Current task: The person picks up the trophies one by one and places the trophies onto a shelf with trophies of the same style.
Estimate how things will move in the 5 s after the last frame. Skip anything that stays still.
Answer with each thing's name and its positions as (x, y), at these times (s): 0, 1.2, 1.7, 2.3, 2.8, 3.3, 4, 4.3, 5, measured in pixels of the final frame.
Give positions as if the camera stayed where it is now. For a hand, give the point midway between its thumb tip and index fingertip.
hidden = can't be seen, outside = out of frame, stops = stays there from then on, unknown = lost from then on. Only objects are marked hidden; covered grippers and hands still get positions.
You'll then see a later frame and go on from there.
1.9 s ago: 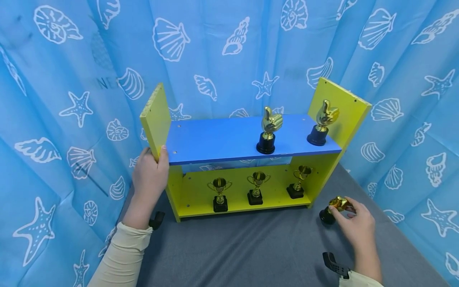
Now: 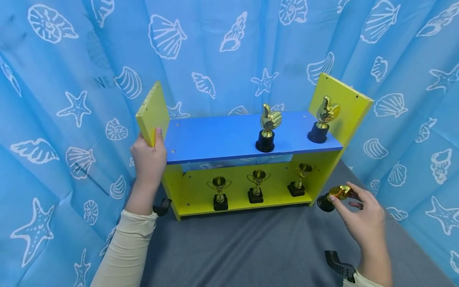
gold thumbs-up trophy with black base: (333, 198) (306, 187) (302, 184) (299, 185) (296, 187) (294, 188) (290, 190) (287, 191) (285, 192)
right hand: (342, 189) (316, 179) (313, 177) (309, 177) (305, 179) (302, 180) (298, 182) (295, 183) (293, 183)

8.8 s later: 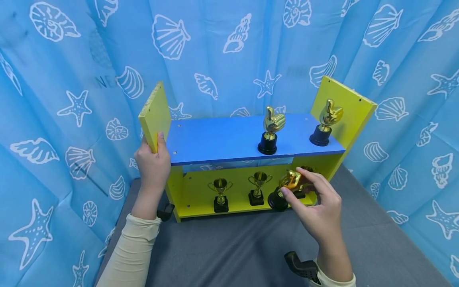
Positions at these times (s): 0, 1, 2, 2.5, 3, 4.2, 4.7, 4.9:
gold thumbs-up trophy with black base: (284, 189) (282, 188) (278, 186) (276, 185) (274, 184) (268, 182) stops
right hand: (294, 182) (291, 181) (287, 179) (284, 177) (282, 176) (275, 173) stops

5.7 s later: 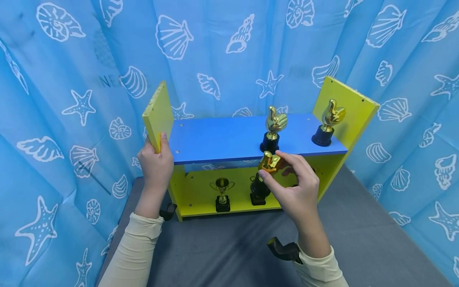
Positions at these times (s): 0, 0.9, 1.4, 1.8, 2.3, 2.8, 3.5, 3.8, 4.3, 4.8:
gold thumbs-up trophy with black base: (265, 173) (266, 166) (265, 164) (264, 161) (263, 157) (260, 154) (254, 148) (252, 146) (250, 144) (249, 141)
right hand: (273, 164) (274, 158) (274, 155) (273, 153) (271, 148) (268, 145) (260, 137) (258, 136) (256, 135) (254, 132)

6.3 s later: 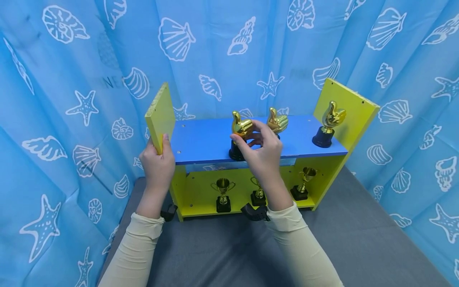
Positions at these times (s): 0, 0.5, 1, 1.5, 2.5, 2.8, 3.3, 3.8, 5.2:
gold thumbs-up trophy with black base: (240, 136) (234, 135) (230, 134) (227, 133) stops
right hand: (244, 130) (238, 129) (234, 128) (230, 128) (234, 128) (238, 132) (247, 147) (265, 154) (297, 161)

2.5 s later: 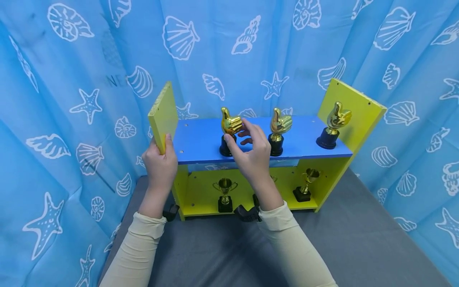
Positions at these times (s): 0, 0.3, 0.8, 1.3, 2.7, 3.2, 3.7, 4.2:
left hand: (173, 136) (174, 136) (174, 136) (174, 136) (174, 142) (175, 146) (175, 152) (175, 156)
right hand: (237, 128) (242, 132) (250, 147) (269, 155) (301, 163) (306, 161) (306, 163) (308, 169)

